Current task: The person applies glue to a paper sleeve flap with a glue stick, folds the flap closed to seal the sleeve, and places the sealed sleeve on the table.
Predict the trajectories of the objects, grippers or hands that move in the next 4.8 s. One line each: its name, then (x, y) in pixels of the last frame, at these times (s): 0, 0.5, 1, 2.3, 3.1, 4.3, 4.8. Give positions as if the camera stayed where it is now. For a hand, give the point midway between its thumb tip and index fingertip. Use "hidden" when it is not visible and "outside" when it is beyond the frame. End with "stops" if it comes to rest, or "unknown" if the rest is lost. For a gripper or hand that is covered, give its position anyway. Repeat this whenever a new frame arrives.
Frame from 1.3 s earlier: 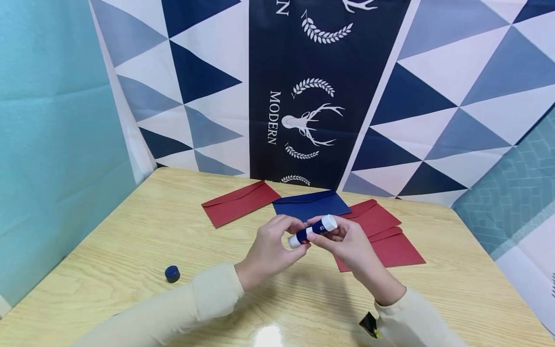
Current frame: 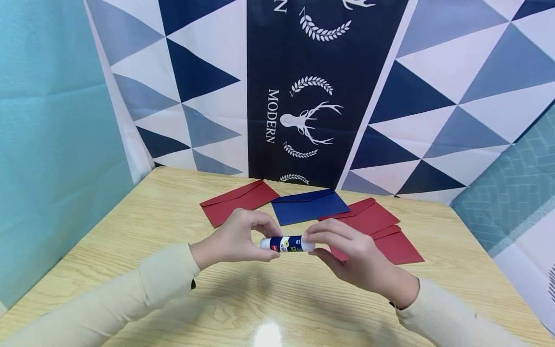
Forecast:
right hand: (316, 247) (321, 231) (318, 239) (315, 240) (316, 236) (312, 251) (298, 243)

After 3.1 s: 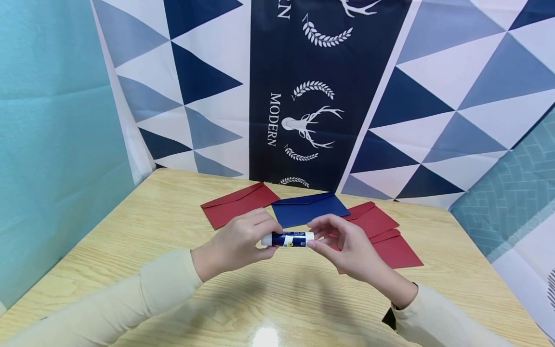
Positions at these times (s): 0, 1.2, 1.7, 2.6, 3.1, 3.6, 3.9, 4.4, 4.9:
blue and white glue stick: (288, 239) (287, 248) (290, 246) (305, 233) (303, 238) (298, 241) (294, 241) (289, 241) (286, 242)
dark blue glue stick cap: hidden hidden hidden (174, 272) (174, 272) (176, 270) (192, 254) (233, 225) (273, 225)
left hand: (288, 241) (288, 252) (293, 248) (234, 239) (191, 276) (188, 274) (203, 257) (245, 229) (284, 227)
right hand: (318, 238) (314, 252) (300, 244) (313, 236) (311, 240) (307, 245) (303, 245) (297, 244) (294, 244)

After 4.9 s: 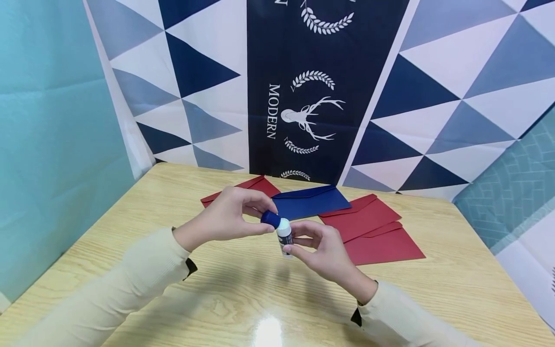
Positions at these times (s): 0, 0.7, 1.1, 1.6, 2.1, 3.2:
blue and white glue stick: (285, 237) (283, 244) (283, 251) (283, 254) (285, 243) hidden
dark blue glue stick cap: (271, 220) (272, 228) (273, 236) (272, 242) (282, 221) hidden
left hand: (283, 222) (285, 229) (287, 239) (286, 245) (289, 233) unknown
right hand: (294, 239) (291, 246) (289, 253) (288, 254) (293, 239) unknown

